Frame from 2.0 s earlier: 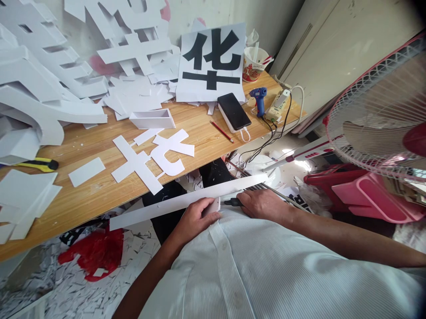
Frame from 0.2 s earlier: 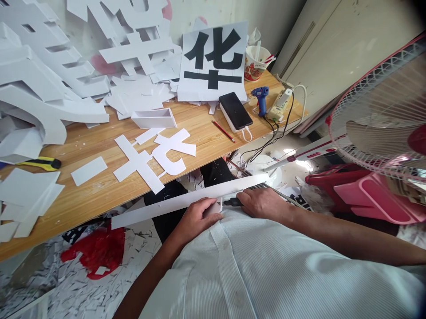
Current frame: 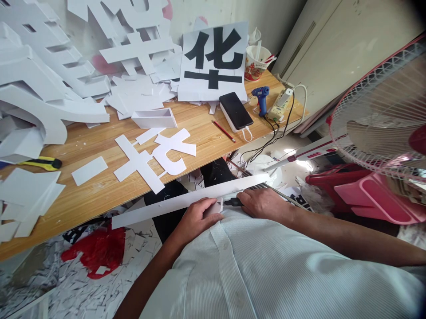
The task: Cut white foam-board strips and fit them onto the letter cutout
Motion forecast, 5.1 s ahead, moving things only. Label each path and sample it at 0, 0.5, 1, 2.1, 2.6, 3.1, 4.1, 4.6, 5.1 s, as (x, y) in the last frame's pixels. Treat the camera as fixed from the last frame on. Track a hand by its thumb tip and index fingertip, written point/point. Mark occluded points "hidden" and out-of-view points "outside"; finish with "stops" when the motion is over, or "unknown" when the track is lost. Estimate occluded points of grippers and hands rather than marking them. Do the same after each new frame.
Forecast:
black utility knife: (236, 202) (236, 202) (236, 202) (243, 192) (245, 189) (238, 184) (234, 167) (240, 166) (237, 176)
long white foam-board strip: (216, 206) (216, 206) (216, 207) (213, 207) (214, 200) (198, 208) (206, 207) (202, 208) (204, 203)
left hand: (222, 214)/(221, 202) (222, 214)/(221, 202) (222, 215)/(221, 202) (222, 214)/(220, 200) (221, 205)/(222, 197) (213, 186)/(218, 198) (224, 189)/(224, 197) (218, 189)/(221, 200) (218, 184)/(213, 190)
right hand: (245, 202)/(244, 202) (245, 201)/(244, 202) (245, 201)/(245, 202) (242, 195)/(246, 196) (239, 193)/(244, 196) (234, 190)/(238, 194) (223, 182)/(225, 175) (229, 177)/(231, 173) (228, 185)/(233, 187)

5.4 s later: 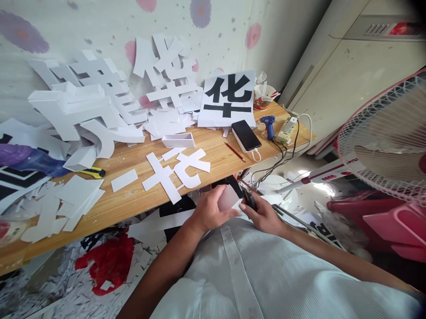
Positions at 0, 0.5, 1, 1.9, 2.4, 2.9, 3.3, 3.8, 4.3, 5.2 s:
black utility knife: (247, 198) (245, 200) (245, 201) (245, 200) (245, 201) (246, 201) (247, 201) (246, 201) (245, 201) (257, 187)
long white foam-board strip: (228, 199) (230, 193) (230, 191) (232, 191) (232, 192) stops
left hand: (240, 209)/(232, 191) (242, 200)/(234, 182) (241, 195)/(235, 181) (242, 196)/(236, 181) (242, 197)/(237, 182) (243, 198)/(237, 183) (243, 198)/(237, 185) (242, 199)/(237, 185) (242, 199)/(236, 186) (244, 204)/(233, 186)
right hand: (240, 204)/(244, 206) (237, 206)/(246, 208) (236, 204)/(243, 204) (236, 202)/(240, 202) (237, 203)/(241, 203) (237, 203)/(238, 198) (237, 203)/(237, 195) (237, 202)/(237, 195) (237, 203)/(235, 191) (245, 184)/(246, 187)

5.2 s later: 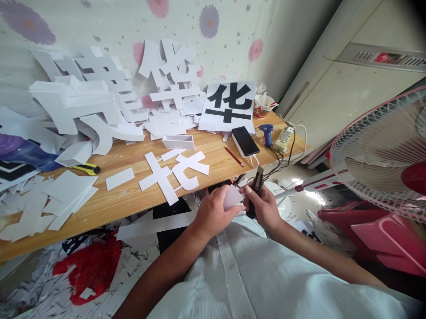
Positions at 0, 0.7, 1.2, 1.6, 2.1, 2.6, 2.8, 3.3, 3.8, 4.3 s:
black utility knife: (255, 191) (259, 178) (237, 176) (219, 163) (220, 156) (223, 159) stops
long white foam-board strip: (232, 198) (226, 205) (123, 247) (18, 268) (15, 261) (32, 267) (49, 251) (83, 225) (97, 231) (96, 228)
flat white foam letter cutout: (173, 175) (173, 175) (173, 175) (173, 175) (172, 176) (180, 189) (185, 192) (189, 192) stops
left hand: (242, 207)/(232, 189) (220, 217)/(213, 222) (176, 215)/(173, 220) (134, 178)/(130, 183) (130, 169)/(127, 173) (150, 173)/(149, 175) (160, 175)/(159, 177) (168, 178)/(168, 175) (166, 175)/(168, 176) (173, 172)/(168, 172)
right hand: (244, 188)/(245, 191) (241, 187)/(245, 183) (225, 185)/(227, 178) (221, 169)/(217, 159) (208, 166)/(206, 163) (213, 179)/(209, 180) (219, 182)/(213, 182) (220, 181)/(214, 179) (219, 180)/(217, 182) (215, 178)/(217, 183)

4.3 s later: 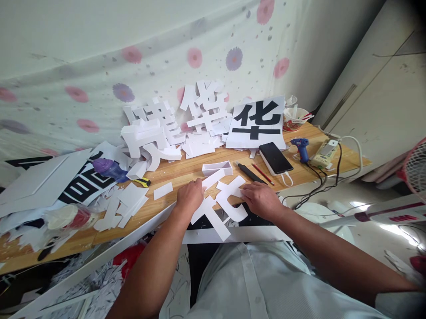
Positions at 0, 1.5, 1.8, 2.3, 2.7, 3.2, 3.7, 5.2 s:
long white foam-board strip: (148, 229) (146, 234) (151, 231) (158, 223) (162, 216) (171, 210) (176, 205) (182, 201)
flat white foam letter cutout: (219, 205) (221, 204) (221, 202) (221, 200) (220, 198) (221, 194) (221, 192) (219, 189)
right hand: (243, 195)/(245, 200) (239, 190)/(235, 191) (239, 190)/(235, 191) (239, 189)/(235, 190) (239, 188)/(234, 188) (240, 188)/(233, 187) stops

